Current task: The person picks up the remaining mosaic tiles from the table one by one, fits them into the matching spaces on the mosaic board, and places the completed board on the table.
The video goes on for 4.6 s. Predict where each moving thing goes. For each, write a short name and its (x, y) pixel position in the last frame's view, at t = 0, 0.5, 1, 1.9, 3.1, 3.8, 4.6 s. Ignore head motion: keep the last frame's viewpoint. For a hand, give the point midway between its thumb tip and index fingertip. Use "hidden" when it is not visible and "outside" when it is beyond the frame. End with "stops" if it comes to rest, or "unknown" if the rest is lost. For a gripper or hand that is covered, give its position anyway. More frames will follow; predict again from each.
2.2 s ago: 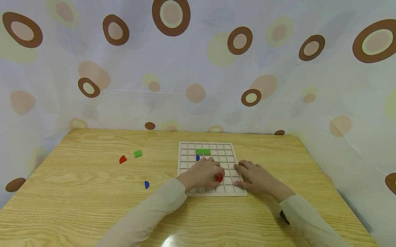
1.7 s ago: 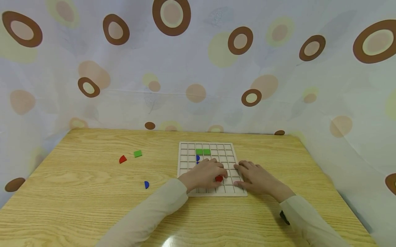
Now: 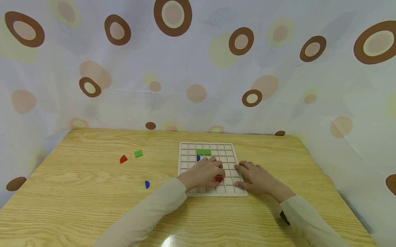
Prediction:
left hand: (225, 179) (225, 178) (224, 177) (208, 169) (160, 158) (137, 156) (132, 158)

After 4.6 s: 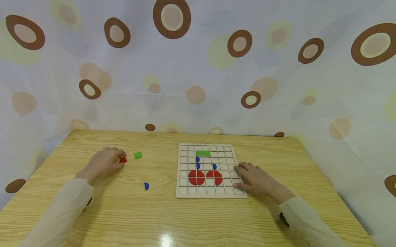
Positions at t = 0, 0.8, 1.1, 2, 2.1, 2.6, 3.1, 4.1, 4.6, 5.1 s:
red quarter-circle tile: (123, 161) (124, 161) (124, 161) (124, 161) (124, 162) (125, 162) (129, 162) (146, 166) (161, 168) (176, 173)
left hand: (132, 160) (133, 161) (133, 161) (133, 160) (133, 161) (133, 161) (138, 161) (155, 165) (170, 168) (184, 171)

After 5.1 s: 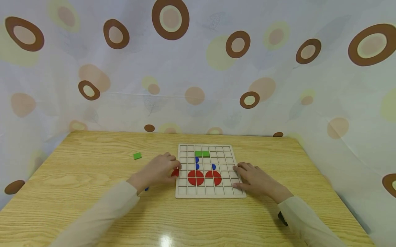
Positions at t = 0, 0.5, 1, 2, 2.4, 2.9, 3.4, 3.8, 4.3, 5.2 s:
red quarter-circle tile: (176, 173) (192, 177) (205, 180) (210, 181) stops
left hand: (183, 171) (200, 176) (212, 179) (215, 181) (215, 182) (215, 184) (216, 182) (216, 181) (215, 180) (209, 174)

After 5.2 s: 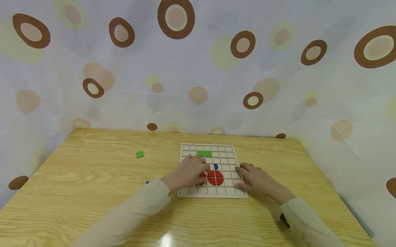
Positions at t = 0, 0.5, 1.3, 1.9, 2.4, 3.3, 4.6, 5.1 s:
blue semicircle tile: (147, 183) (147, 183) (147, 183) (148, 184) (148, 184) (157, 176) (198, 168) (213, 164)
left hand: (212, 174) (190, 176) (157, 182) (156, 184) (156, 184) (165, 176) (204, 168) (219, 164)

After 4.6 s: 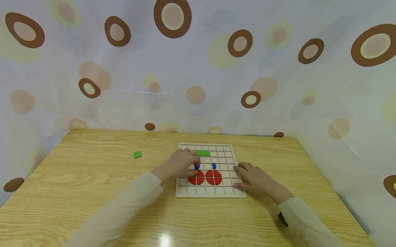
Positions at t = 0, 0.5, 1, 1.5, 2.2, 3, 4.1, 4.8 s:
blue semicircle tile: (196, 167) (212, 163) (215, 157) stops
left hand: (203, 167) (217, 164) (221, 157) (221, 157) (220, 158) (220, 159) stops

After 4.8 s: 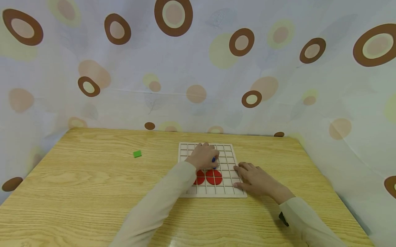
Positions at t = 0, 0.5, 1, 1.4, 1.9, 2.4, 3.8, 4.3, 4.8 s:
left hand: (221, 161) (221, 160) (214, 158) (204, 156) (190, 155) (172, 152) (146, 153) stops

